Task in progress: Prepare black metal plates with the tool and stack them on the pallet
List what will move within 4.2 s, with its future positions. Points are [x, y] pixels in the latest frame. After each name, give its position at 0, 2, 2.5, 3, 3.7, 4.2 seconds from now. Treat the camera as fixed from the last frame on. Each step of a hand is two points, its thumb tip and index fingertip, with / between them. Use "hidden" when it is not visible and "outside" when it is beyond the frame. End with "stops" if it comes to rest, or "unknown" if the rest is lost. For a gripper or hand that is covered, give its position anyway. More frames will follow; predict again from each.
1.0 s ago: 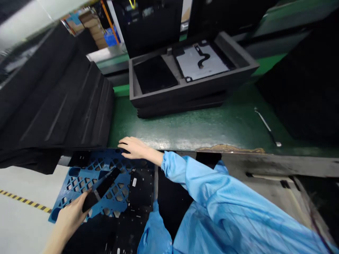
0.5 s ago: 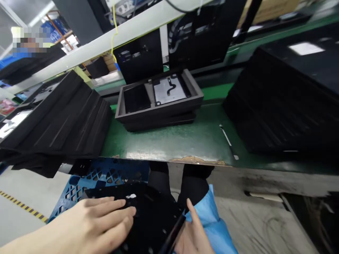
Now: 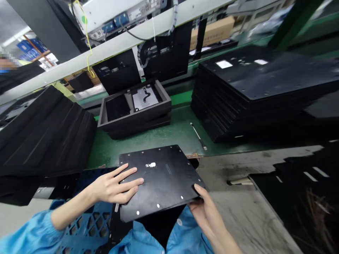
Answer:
black metal plate with small white mark: [159, 180] [153, 149] stops
thin metal pry tool: [199, 136] hidden hidden [178, 166] [177, 164] [179, 161]
left hand: [126, 187]/[138, 193] [158, 130]/[154, 132] [157, 132]/[154, 132] [161, 131]/[156, 130] [160, 131]/[156, 130] [166, 164]/[167, 142]

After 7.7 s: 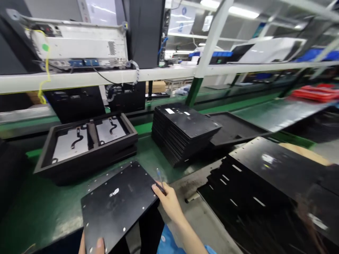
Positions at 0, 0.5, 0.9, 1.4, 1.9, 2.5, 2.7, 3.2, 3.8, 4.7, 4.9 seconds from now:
black metal plate with small white mark: [119, 203] [132, 229] outside outside outside outside outside outside outside stops
thin metal pry tool: [160, 179] [131, 209] [103, 237] outside outside outside outside outside outside [138, 225] [141, 221]

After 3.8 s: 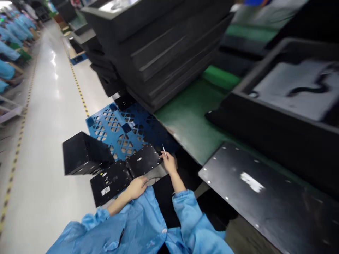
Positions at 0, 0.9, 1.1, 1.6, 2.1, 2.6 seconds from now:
thin metal pry tool: [165, 152] [218, 210] [227, 218] [262, 247] [260, 246] outside
left hand: [148, 184]/[151, 184] [302, 127]/[326, 110] [259, 195]/[274, 177] [334, 213]/[338, 197] [330, 215]/[337, 200] [324, 222]/[338, 207]
right hand: [163, 154]/[161, 153] [209, 217]/[200, 203] unknown

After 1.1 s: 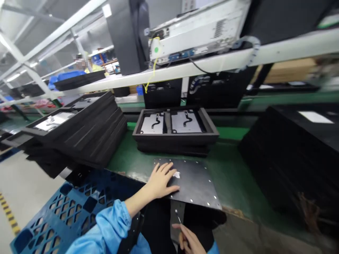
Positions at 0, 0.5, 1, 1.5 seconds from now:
thin metal pry tool: [191, 220] [207, 219] [208, 220] [214, 220]
left hand: [177, 181]/[175, 166] [202, 167]/[199, 159] [202, 169]/[200, 161] [202, 174]/[201, 164]

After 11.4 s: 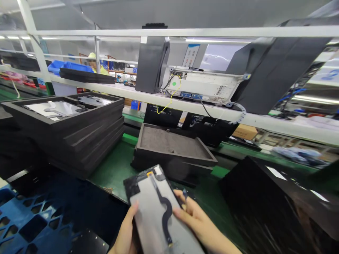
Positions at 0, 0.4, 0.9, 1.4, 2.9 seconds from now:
thin metal pry tool: [185, 199] [196, 126] hidden hidden [217, 211]
display panel with black ribbon cable: [159, 212] [187, 135] [162, 135] hidden [153, 137]
right hand: [175, 208]/[167, 191] [193, 132]/[194, 126] [159, 125]/[160, 122] [145, 136]/[147, 133] [217, 218]/[216, 211]

